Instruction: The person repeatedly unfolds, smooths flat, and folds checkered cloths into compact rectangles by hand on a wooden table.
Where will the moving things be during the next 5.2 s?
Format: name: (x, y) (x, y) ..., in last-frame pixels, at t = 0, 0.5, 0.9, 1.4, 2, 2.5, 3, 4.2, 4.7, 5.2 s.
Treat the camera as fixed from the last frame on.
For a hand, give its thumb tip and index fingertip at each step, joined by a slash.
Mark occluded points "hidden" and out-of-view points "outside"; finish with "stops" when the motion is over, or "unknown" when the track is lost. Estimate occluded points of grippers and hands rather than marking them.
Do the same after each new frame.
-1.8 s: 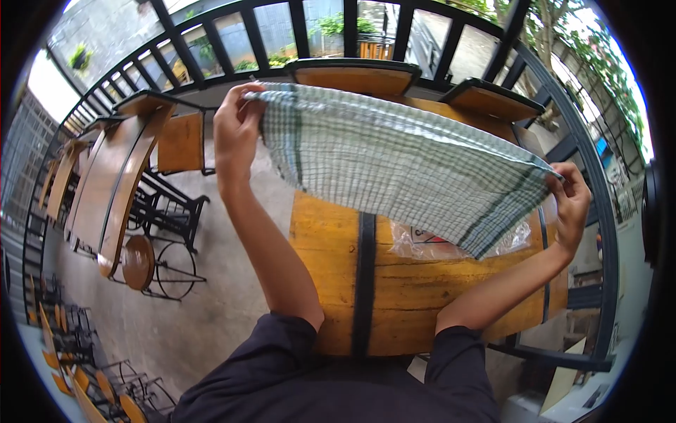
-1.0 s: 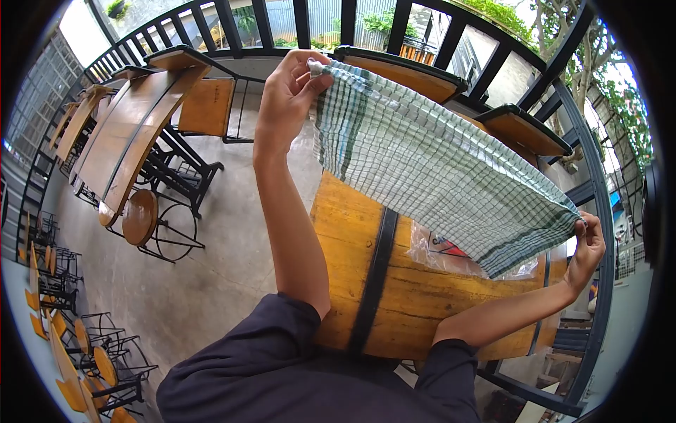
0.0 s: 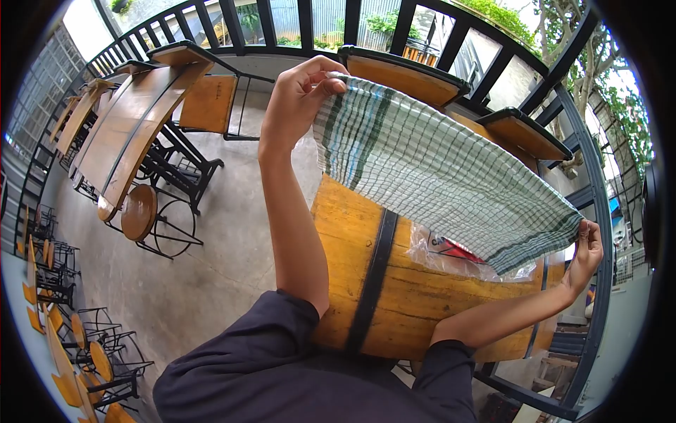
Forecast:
green and white checkered cloth: (438, 174) (441, 175) (436, 177) (443, 178) (445, 181) (453, 199) (453, 251) (386, 300) (383, 300) (400, 311)
left hand: (343, 80)/(347, 74) (355, 77)/(365, 73) (348, 75)/(357, 79) (355, 83)/(351, 67) (355, 90)/(356, 80) (357, 114)/(361, 105) (254, 124)/(251, 118) (282, 316)/(294, 307) (281, 296)/(275, 295) (293, 301)/(275, 305)
right hand: (584, 223)/(580, 226) (582, 220)/(578, 224) (582, 221)/(577, 222) (587, 225)/(580, 233) (587, 225)/(582, 232) (587, 227)/(582, 232) (580, 330)/(586, 327) (456, 372)/(457, 366) (471, 367)/(461, 362) (456, 361)/(451, 366)

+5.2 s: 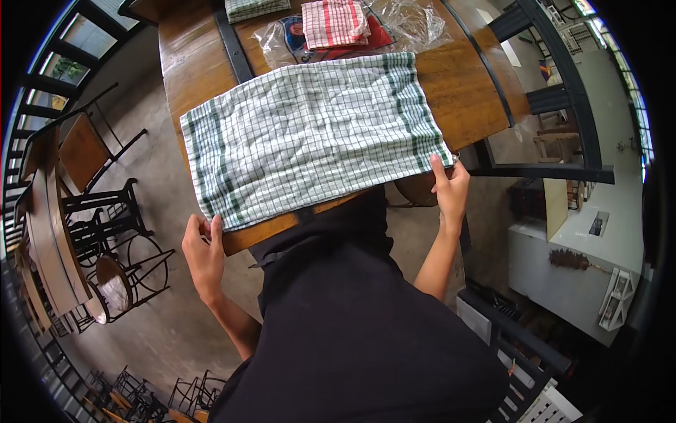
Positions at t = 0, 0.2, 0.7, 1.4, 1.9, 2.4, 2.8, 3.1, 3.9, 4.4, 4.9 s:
green and white checkered cloth: (315, 137) (318, 135) (253, 155) (232, 162) (232, 158) (232, 153) (235, 152) (221, 168) (147, 217) (183, 197) (194, 82)
left hand: (216, 215)/(206, 233) (212, 215)/(205, 228) (241, 192)/(228, 177) (241, 210)/(236, 193) (242, 207)/(237, 196) (243, 203)/(242, 189) (233, 200)/(228, 192) (150, 197)/(134, 198) (100, 214)/(93, 196) (89, 181)/(84, 175) (149, 152)/(137, 139)
right hand: (433, 154)/(434, 165) (435, 147)/(437, 151) (287, 163)/(295, 153) (258, 193)/(251, 182) (256, 196)/(252, 185) (258, 200)/(247, 195) (270, 205)/(266, 161) (343, 150)/(319, 81) (227, 136)/(149, 59) (247, 149)/(218, 142) (311, 63)/(285, 65)

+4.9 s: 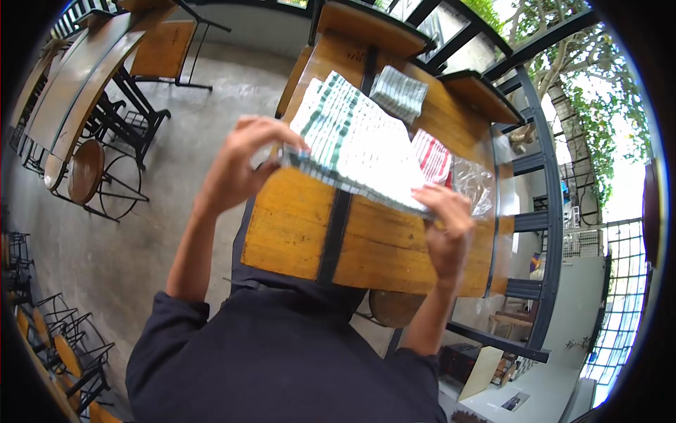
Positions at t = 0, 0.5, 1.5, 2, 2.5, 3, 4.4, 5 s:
green and white checkered cloth: (359, 146) (327, 217) (320, 225) (314, 224) (312, 229) (314, 227) (377, 155) (321, 217)
left hand: (292, 154)/(301, 141) (252, 262)/(268, 255) (316, 166)/(324, 145) (298, 179)/(299, 170) (300, 162)/(304, 155) (298, 168)/(299, 159) (269, 98)/(277, 82) (285, 144)/(285, 139)
right hand: (424, 202)/(416, 195) (377, 283)/(363, 273) (334, 171)/(334, 147) (322, 180)/(336, 161) (318, 166)/(321, 154) (331, 172)/(337, 164) (459, 214)/(476, 190) (373, 178)/(379, 162)

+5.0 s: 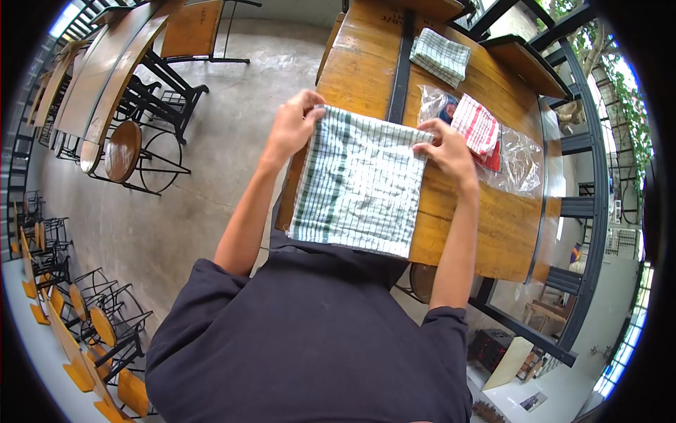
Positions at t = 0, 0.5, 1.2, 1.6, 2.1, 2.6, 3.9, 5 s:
green and white checkered cloth: (361, 183) (352, 180) (352, 180) (352, 180) (352, 180) (350, 181) (364, 186) (352, 173)
left hand: (320, 107)/(321, 102) (352, 141)/(364, 111) (352, 182)/(352, 140) (342, 170)/(333, 128) (323, 143)/(306, 107) (366, 131)/(366, 113) (332, 127)/(338, 116) (364, 173)/(365, 130)
right hand: (416, 143)/(422, 126) (380, 172)/(397, 140) (381, 174)/(418, 132) (372, 170)/(395, 134) (409, 162)/(431, 139) (427, 160)/(434, 152) (432, 164)/(429, 158) (370, 174)/(402, 139)

